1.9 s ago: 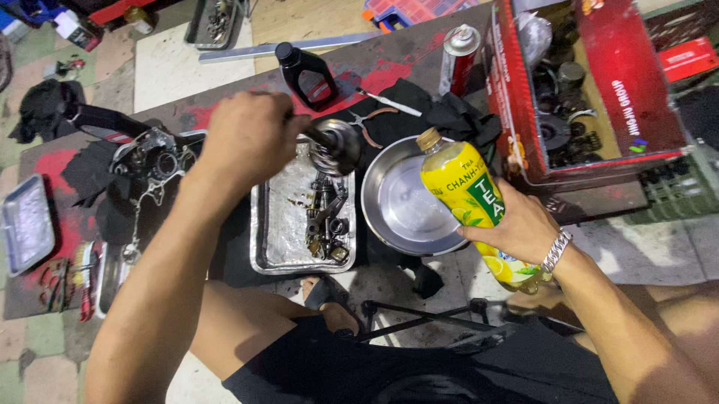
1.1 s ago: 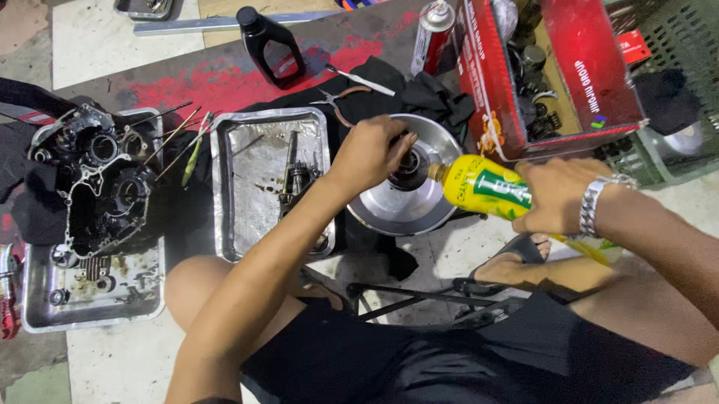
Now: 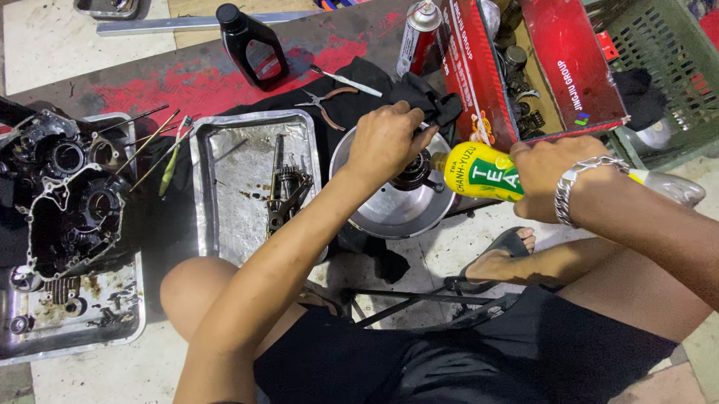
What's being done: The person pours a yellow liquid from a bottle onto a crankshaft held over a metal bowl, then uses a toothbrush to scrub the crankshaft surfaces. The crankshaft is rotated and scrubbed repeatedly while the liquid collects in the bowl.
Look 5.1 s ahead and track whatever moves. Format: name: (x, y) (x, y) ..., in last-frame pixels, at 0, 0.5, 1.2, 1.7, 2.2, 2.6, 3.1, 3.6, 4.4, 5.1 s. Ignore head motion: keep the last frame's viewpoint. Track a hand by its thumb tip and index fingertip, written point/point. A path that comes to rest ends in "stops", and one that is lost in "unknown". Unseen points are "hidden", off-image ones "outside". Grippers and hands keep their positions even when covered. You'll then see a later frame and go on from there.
yellow plastic tea bottle: (526, 180) (531, 186) (524, 192) (523, 180) (530, 170) (531, 174) (553, 162) (568, 154) (529, 173) (490, 213)
metal crankshaft: (411, 168) (414, 166) (412, 167) (410, 170) (412, 169) (413, 169) (412, 169) (410, 168) (410, 168) (394, 163)
left hand: (436, 131)/(416, 127) (435, 131)/(414, 127) (432, 132)/(410, 126) (435, 132)/(414, 128) (435, 129)/(415, 127) (429, 137)/(418, 125) (426, 139)/(418, 127) (417, 142)/(426, 124) (421, 141)/(434, 122) (381, 126)/(374, 115)
right hand: (525, 206)/(530, 164) (532, 211)/(532, 169) (529, 219)/(527, 178) (519, 203)/(520, 162) (525, 193)/(528, 156) (527, 199)/(530, 160) (545, 194)/(554, 145) (571, 191)/(576, 124) (529, 196)/(529, 159) (474, 231)/(492, 193)

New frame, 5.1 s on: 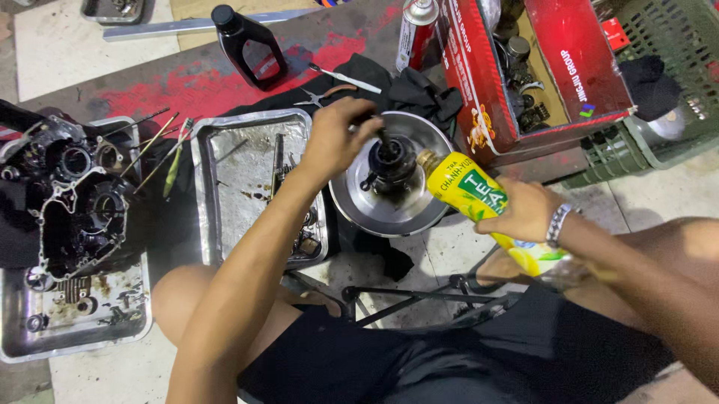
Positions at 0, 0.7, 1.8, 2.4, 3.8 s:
yellow plastic tea bottle: (494, 211) (455, 198) (474, 221) (471, 217) (486, 219)
metal crankshaft: (392, 162) (366, 180) (368, 178) (373, 189) (375, 182)
left hand: (378, 123)/(371, 112) (306, 165)/(305, 168) (342, 192)/(342, 172) (339, 195)/(341, 181) (341, 191)/(342, 178)
right hand: (478, 230)/(497, 190) (446, 220)/(448, 184) (469, 238)/(476, 201) (475, 231)/(479, 201) (490, 228)/(492, 206)

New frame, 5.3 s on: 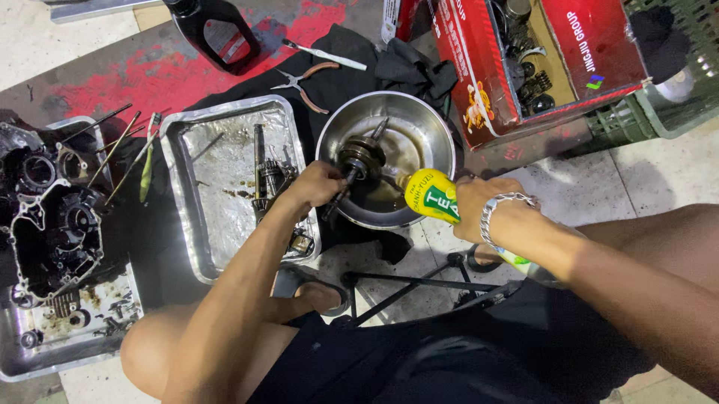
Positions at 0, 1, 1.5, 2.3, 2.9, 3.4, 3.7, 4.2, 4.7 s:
yellow plastic tea bottle: (466, 213) (457, 209) (468, 190) (495, 154) (498, 149) (500, 154) (491, 157) stops
metal crankshaft: (361, 158) (357, 157) (354, 154) (356, 137) (345, 146) (346, 163) (348, 163) (368, 158) (368, 166)
left hand: (346, 184)/(344, 182) (342, 192)/(331, 179) (345, 183)/(333, 174) (339, 149)/(329, 140) (323, 148)/(314, 141) (323, 158)/(313, 153) (315, 161)/(312, 169) (319, 185)/(323, 186) (324, 191)/(329, 190)
right hand: (464, 226)/(473, 199) (457, 216)/(467, 189) (456, 208)/(478, 170) (463, 178)/(472, 159) (460, 173)/(477, 148) (461, 180)/(494, 146) (439, 226)/(443, 205) (402, 164)/(386, 148) (393, 167)/(384, 153)

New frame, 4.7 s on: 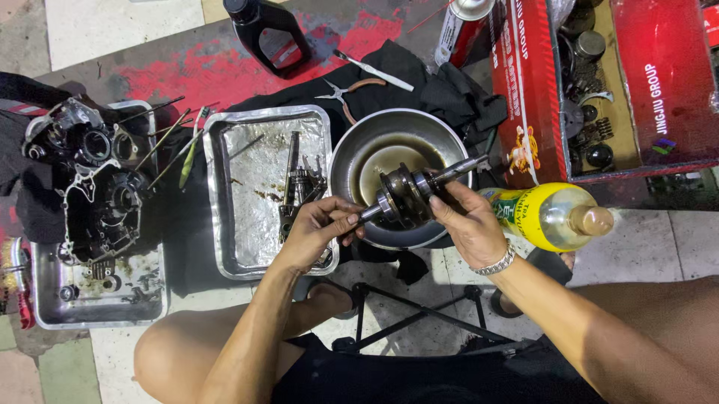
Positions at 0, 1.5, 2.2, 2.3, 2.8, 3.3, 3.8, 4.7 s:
metal crankshaft: (406, 196) (395, 180) (388, 194) (391, 192) (395, 186) (399, 193) (398, 197) (390, 190)
left hand: (355, 218)/(360, 216) (350, 207)/(353, 203) (344, 214)/(347, 210) (347, 215)/(350, 211) (350, 214)/(354, 210) (354, 216)/(363, 216) (354, 219)/(354, 213) (349, 208)/(348, 203)
right hand: (433, 202)/(425, 182) (452, 178)/(472, 149) (423, 183)/(421, 166) (424, 173)/(423, 164) (438, 177)/(439, 144) (439, 185)/(442, 162) (437, 177)/(467, 160) (423, 212)/(451, 175)

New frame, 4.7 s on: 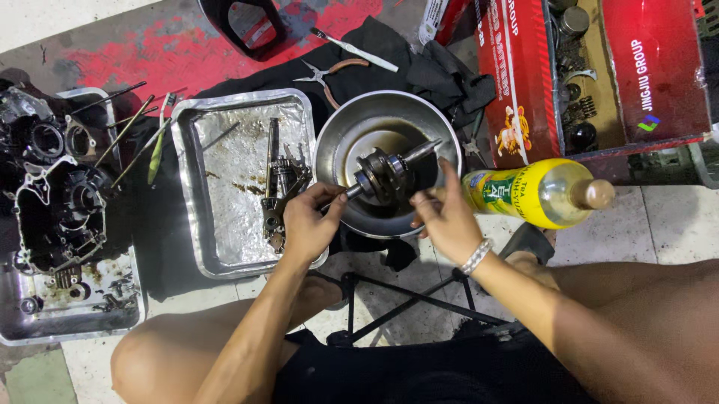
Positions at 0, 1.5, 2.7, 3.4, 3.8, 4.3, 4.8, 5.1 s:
yellow plastic tea bottle: (534, 192) (484, 64) outside stops
metal crankshaft: (384, 176) (392, 193) (393, 194) (371, 177) (375, 166) stops
white toothbrush: (357, 50) (357, 50) (349, 53) (473, 183) (423, 201) (406, 181) (406, 183) (405, 177)
left hand: (342, 197)/(341, 192) (359, 216)/(356, 197) (366, 216)/(361, 203) (353, 199)/(346, 189) (350, 197)/(337, 185) (351, 191)/(338, 181) (351, 189)/(339, 181) (351, 185)/(338, 178)
right hand: (420, 198)/(446, 159) (449, 96)/(538, 25) (358, 69)/(360, 55) (467, 186)/(466, 159) (436, 216)/(429, 203) (426, 207)/(417, 186) stops

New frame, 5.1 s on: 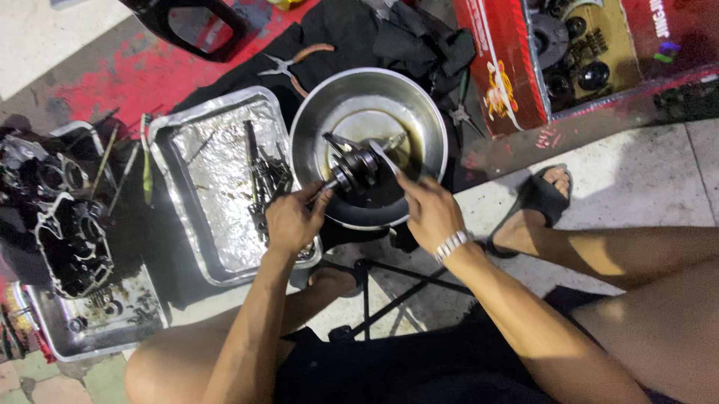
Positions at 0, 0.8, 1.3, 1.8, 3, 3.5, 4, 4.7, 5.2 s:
metal crankshaft: (355, 167) (350, 157) (352, 156) (349, 160) (331, 165) (332, 148) (339, 149) (334, 152) (344, 147)
white toothbrush: (394, 167) (392, 161) (378, 171) (367, 160) (390, 189) (389, 190) (388, 160) (389, 162) (382, 134)
left hand: (330, 189)/(320, 182) (326, 181)/(322, 182) (331, 181)/(325, 185) (332, 181)/(327, 185) (323, 172)/(311, 172) (333, 136)/(312, 123) (341, 132)/(316, 131) (324, 138)/(306, 138) (341, 132)/(323, 134)
right hand: (412, 199)/(399, 175) (404, 183)/(391, 162) (406, 203)/(381, 174) (400, 195)/(374, 168) (408, 217)/(395, 190) (404, 221)/(394, 189) (400, 193)/(391, 166) (418, 204)/(397, 174) (409, 173)/(393, 148)

